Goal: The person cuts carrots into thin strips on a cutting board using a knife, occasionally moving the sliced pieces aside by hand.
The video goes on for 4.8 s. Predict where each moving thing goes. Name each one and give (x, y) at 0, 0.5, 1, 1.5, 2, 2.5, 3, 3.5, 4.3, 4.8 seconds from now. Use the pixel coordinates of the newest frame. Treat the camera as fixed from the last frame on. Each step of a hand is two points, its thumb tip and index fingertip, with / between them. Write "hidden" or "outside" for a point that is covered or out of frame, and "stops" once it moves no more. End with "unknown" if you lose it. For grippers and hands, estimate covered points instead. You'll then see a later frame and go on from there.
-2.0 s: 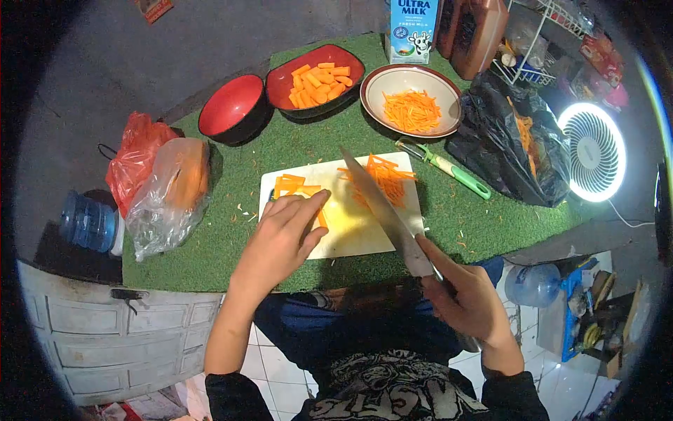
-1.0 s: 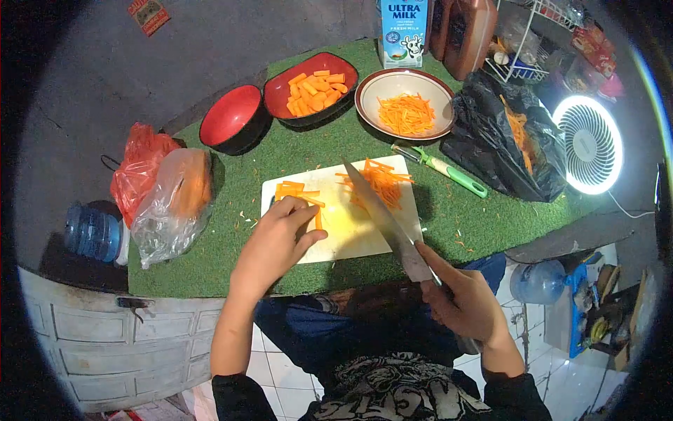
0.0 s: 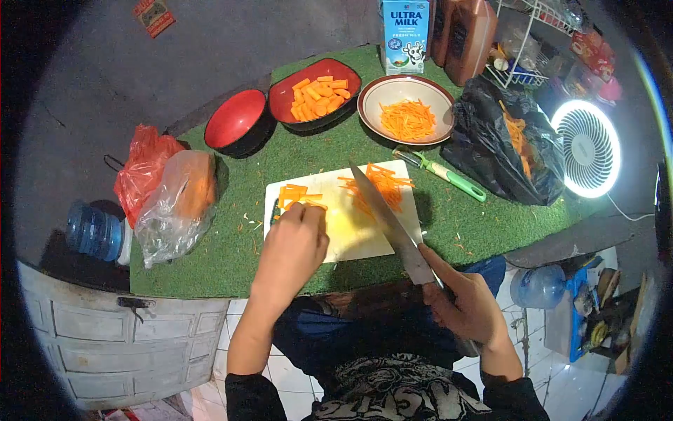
large steel kitchen knife: (408, 253) (420, 254) (386, 251) (368, 242) (366, 241) (365, 237) (358, 225) (358, 227) (357, 224) (350, 219)
left hand: (319, 230)/(316, 218) (352, 243)/(355, 229) (345, 238)/(337, 221) (349, 234)/(340, 216) (351, 231)/(339, 214) (347, 232)/(334, 212) stops
right hand: (431, 297)/(423, 247) (440, 300)/(435, 251) (402, 289)/(395, 237) (384, 282)/(377, 230) (385, 278)/(375, 232) (383, 282)/(375, 232) (372, 255)/(362, 208) (370, 257)/(363, 214) (367, 246)/(363, 208) (360, 245)/(353, 205)

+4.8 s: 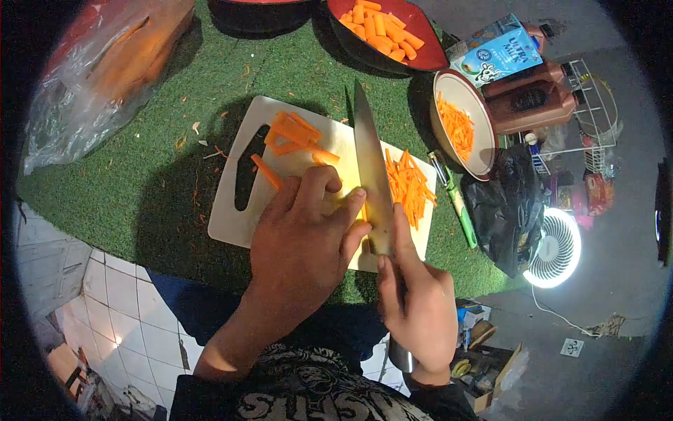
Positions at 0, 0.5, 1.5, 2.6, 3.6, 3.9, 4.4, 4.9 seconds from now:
large steel kitchen knife: (382, 223) (392, 228) (378, 210) (415, 266) (426, 261) (428, 264) (409, 310) (430, 304)
flat orange carrot slice: (362, 209) (363, 209) (362, 210) (428, 237) hidden hidden hidden hidden
left hand: (359, 233)/(355, 196) (360, 234)/(359, 196) (356, 231)/(355, 197) (412, 257)/(436, 233) (435, 203)/(435, 188) (406, 195)/(402, 182) (372, 100)/(375, 88) (325, 171)/(335, 155)
right hand: (382, 264)/(397, 208) (392, 270)/(410, 212) (375, 247)/(391, 189) (401, 308)/(406, 273) (412, 305)/(420, 269) (413, 308)/(422, 274) (424, 344)/(421, 305) (445, 334)/(441, 298)

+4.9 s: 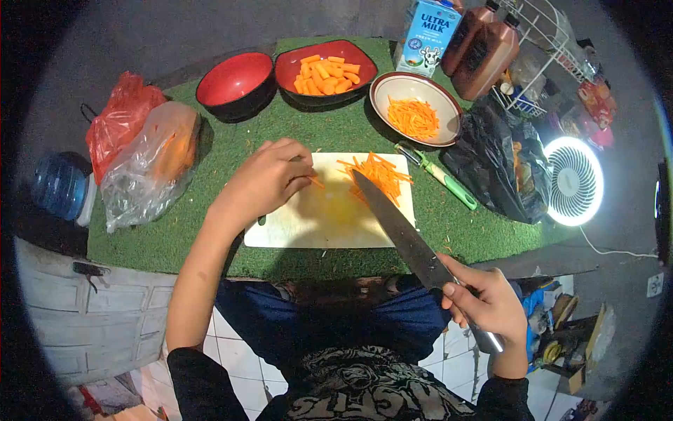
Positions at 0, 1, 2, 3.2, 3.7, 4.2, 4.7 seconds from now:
large steel kitchen knife: (424, 263) (381, 257) (365, 235) (361, 225) (356, 209) (365, 221) (373, 233)
flat orange carrot slice: (314, 181) (340, 212) (330, 204) stops
left hand: (305, 185)/(309, 174) (336, 230)/(331, 212) (342, 224)/(327, 199) stops
right hand: (447, 288)/(436, 257) (391, 292)/(390, 241) (385, 265)/(373, 212) (384, 261)/(359, 212) (373, 230)/(354, 188) (380, 241)/(370, 201) (393, 257)/(381, 216)

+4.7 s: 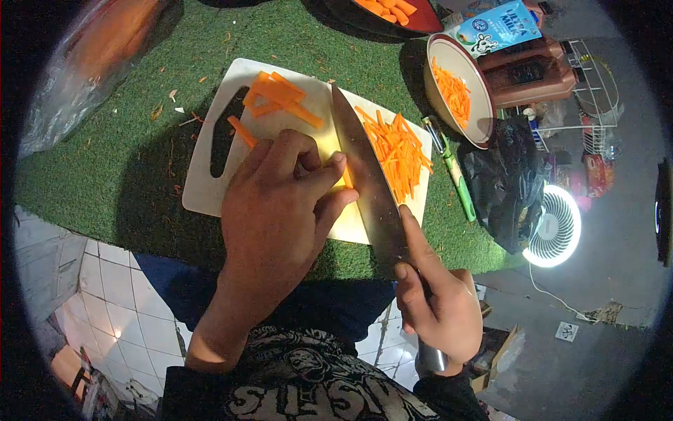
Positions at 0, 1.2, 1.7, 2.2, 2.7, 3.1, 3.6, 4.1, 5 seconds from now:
large steel kitchen knife: (386, 232) (376, 212) (378, 191) (372, 200) (377, 176) (374, 198) (368, 195) (373, 176) (407, 230)
flat orange carrot slice: (347, 176) (346, 177) (348, 178) (348, 179) (347, 177) (347, 178) (344, 178) (347, 177) (410, 196)
left hand: (346, 202)/(335, 163) (343, 199)/(337, 164) (341, 200)/(336, 165) (342, 198)/(339, 168) (340, 198)/(338, 169) (340, 200)/(336, 170) (340, 197)/(338, 173) (337, 198)/(338, 168) (397, 203)/(399, 188)
right hand: (405, 271)/(404, 213) (388, 256)/(393, 190) (385, 215)/(390, 149) (378, 241)/(390, 162) (383, 202)/(389, 130) (384, 226)/(388, 155) (378, 227)/(381, 158) (378, 197)/(384, 127) (392, 276)/(390, 236)

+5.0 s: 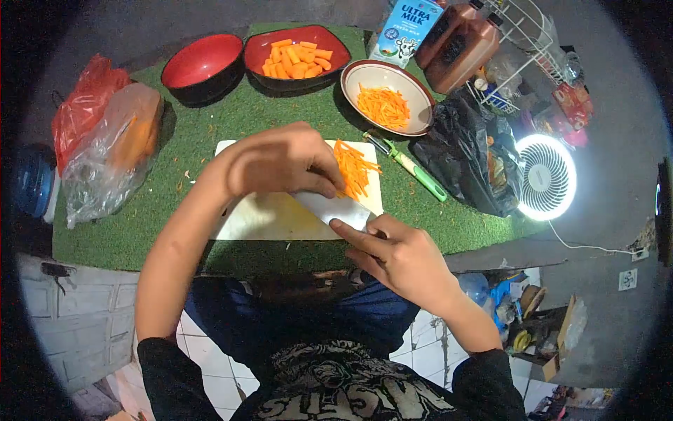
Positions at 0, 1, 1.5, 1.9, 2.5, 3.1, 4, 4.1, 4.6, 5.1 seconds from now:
large steel kitchen knife: (353, 218) (361, 224) (377, 250) (389, 243) (375, 237) (334, 220) (321, 213) (320, 215) (314, 202) (311, 205)
flat orange carrot slice: (265, 165) (265, 165) (265, 165) (275, 166) (294, 202) stops
left hand: (331, 198)/(336, 189) (348, 156)/(359, 153) (256, 128)/(259, 119) (268, 171)/(273, 159) (293, 196)/(287, 178) (296, 223)/(288, 199) (305, 219)/(289, 195) stops
right hand: (358, 258)/(337, 224) (366, 263)/(351, 228) (402, 274)/(384, 242) (412, 264)/(397, 232) (391, 267)/(381, 222) (351, 262)/(344, 201) (343, 253)/(330, 191) (342, 259)/(327, 197) (331, 245)/(320, 180) (329, 244)/(314, 181)

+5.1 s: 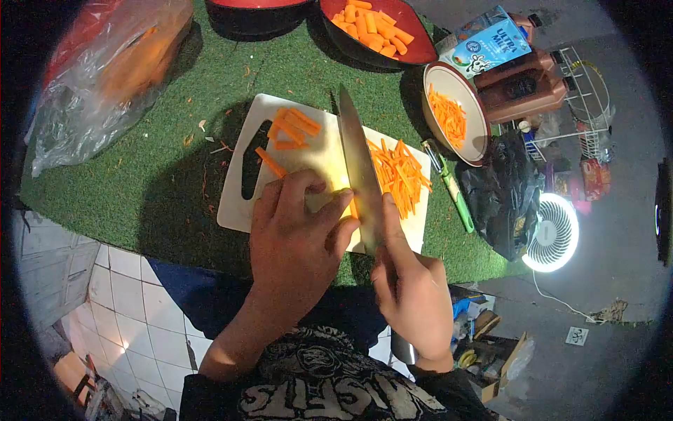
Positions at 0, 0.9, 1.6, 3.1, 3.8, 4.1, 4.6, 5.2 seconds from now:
large steel kitchen knife: (372, 219) (373, 217) (375, 196) (372, 215) (371, 216) (372, 215) (373, 218) (378, 219)
right hand: (378, 266)/(387, 194) (377, 253)/(388, 186) (381, 215)/(387, 155) (381, 241)/(383, 177) (380, 244)/(383, 180) (379, 245)/(383, 183) (381, 249)/(386, 188) (385, 247)/(390, 188)

